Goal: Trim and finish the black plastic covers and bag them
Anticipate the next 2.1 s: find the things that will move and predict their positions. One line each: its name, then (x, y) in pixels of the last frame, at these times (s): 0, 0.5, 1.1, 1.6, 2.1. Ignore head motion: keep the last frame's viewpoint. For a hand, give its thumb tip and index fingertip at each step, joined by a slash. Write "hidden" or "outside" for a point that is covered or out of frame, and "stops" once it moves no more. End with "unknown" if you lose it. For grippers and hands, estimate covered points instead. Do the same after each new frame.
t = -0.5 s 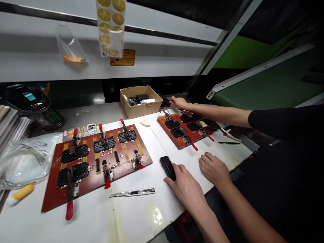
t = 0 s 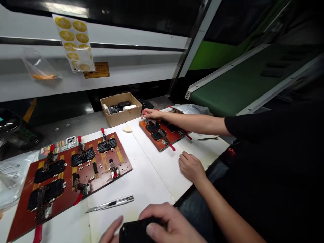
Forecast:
black plastic cover: (140, 232) (126, 149) (109, 159) (110, 158) (104, 159)
right hand: (189, 150)/(181, 161) (132, 148)/(129, 146) (116, 153)/(115, 150) (116, 173)/(123, 192) unknown

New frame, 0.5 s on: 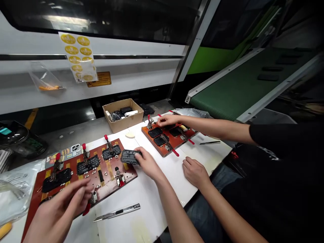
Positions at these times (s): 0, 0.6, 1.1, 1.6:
black plastic cover: (131, 157) (114, 167) (115, 166) (110, 167)
left hand: (86, 184)/(89, 175) (108, 175)/(113, 161) (107, 175)/(111, 166) (98, 168)/(100, 164)
right hand: (136, 156)/(133, 154) (120, 161)/(120, 158) (122, 182)/(130, 201) unknown

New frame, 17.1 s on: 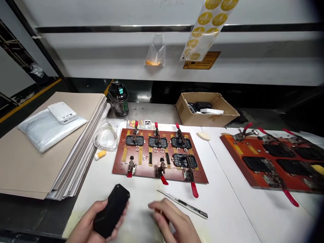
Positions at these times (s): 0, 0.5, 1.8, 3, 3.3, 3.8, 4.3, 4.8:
black plastic cover: (111, 211) (142, 224) outside (136, 203) stops
yellow bottle with white tip: (100, 155) (100, 155) (100, 155) (138, 242) (149, 215) (145, 212) (143, 211) (137, 209)
left hand: (111, 196)/(122, 198) (141, 213)/(147, 210) (133, 227)/(144, 219) outside/(138, 232) (137, 228)/(137, 195) (136, 224)/(138, 189) (136, 221)/(138, 189) (136, 221)/(137, 189)
right hand: (154, 208)/(146, 202) (154, 204)/(147, 204) (162, 221)/(152, 211) outside (149, 212)/(148, 215) (143, 215)/(143, 212) (145, 217)/(141, 203) (145, 218)/(137, 208)

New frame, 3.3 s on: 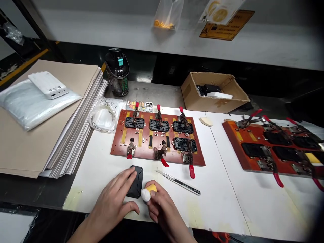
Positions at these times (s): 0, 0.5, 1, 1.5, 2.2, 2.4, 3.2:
yellow bottle with white tip: (149, 192) (145, 190) (143, 189) (136, 187) (148, 192) (138, 194) (144, 192)
left hand: (136, 202)/(137, 175) (135, 198)/(138, 169) stops
right hand: (149, 190)/(147, 192) (142, 192)/(142, 189) (144, 193)/(141, 182) (144, 194)/(136, 185) (154, 198)/(142, 185) (146, 198)/(135, 187) (144, 192)/(140, 188)

